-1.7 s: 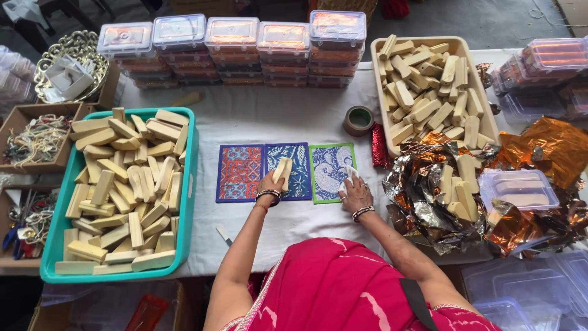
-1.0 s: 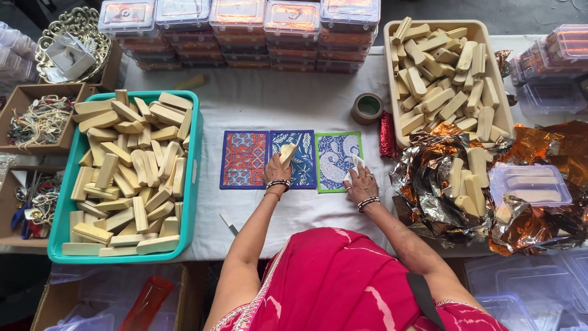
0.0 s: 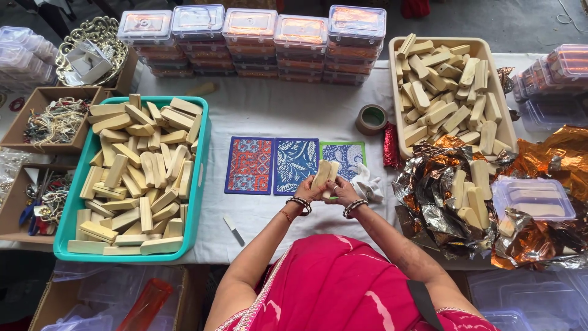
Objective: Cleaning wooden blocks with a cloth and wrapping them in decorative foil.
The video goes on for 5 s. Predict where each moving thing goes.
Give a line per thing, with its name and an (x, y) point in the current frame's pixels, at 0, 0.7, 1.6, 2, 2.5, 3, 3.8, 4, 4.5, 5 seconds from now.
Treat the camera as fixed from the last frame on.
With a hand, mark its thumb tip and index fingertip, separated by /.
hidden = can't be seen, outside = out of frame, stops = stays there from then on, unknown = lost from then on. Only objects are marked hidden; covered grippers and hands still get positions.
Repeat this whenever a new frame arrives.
bunch of pale wooden blocks: (325, 177) (324, 164) (319, 166) (322, 172) (316, 169) (307, 173) stops
silver foil sheet: hidden hidden hidden hidden hidden hidden hidden hidden (443, 198) (466, 185)
left hand: (327, 185)/(324, 179) (318, 165)/(319, 158) (315, 168)/(319, 163) (315, 171)/(320, 166) (317, 184)/(310, 165) (307, 188)/(297, 161) (291, 177)/(285, 165) stops
right hand: (328, 181)/(325, 179) (326, 170)/(327, 159) (338, 160)/(348, 151) (334, 185)/(328, 179) (339, 179)/(338, 172) (348, 187)/(349, 176) (389, 165)/(394, 153) (452, 164)/(457, 158) (448, 193)/(463, 183) (488, 174)/(491, 172)

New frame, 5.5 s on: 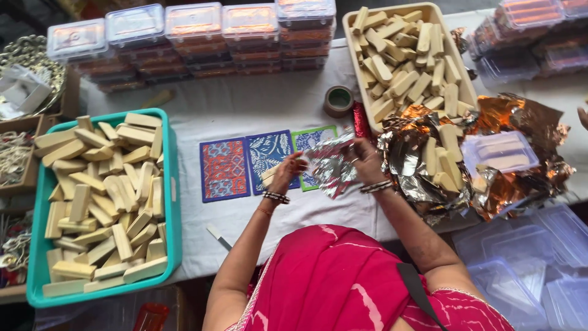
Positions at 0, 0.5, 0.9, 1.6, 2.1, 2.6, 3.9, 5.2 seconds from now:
bunch of pale wooden blocks: (272, 174) (272, 174) (272, 174) (272, 174) (272, 174) (272, 174) (332, 153) (343, 156)
white cleaning cloth: (345, 167) (345, 167) (345, 167) (345, 167) (345, 167) (367, 154) (364, 158) (364, 158)
silver foil sheet: (331, 165) (306, 173) (306, 173) (303, 166) (277, 162) (249, 167) (271, 165) (283, 155)
left hand: (293, 160)/(302, 154) (278, 162)/(273, 154) (287, 169)/(280, 155) (257, 160)/(258, 156) (275, 179)/(267, 168) (254, 178)/(246, 177) (273, 175)/(271, 167) (276, 184)/(271, 162)
right hand: (345, 151)/(345, 145) (328, 164)/(325, 155) (329, 161)/(325, 157) (329, 156)/(327, 156) (315, 162)/(315, 158) (360, 161)/(360, 160) (335, 164)/(343, 147) (307, 145)/(307, 136)

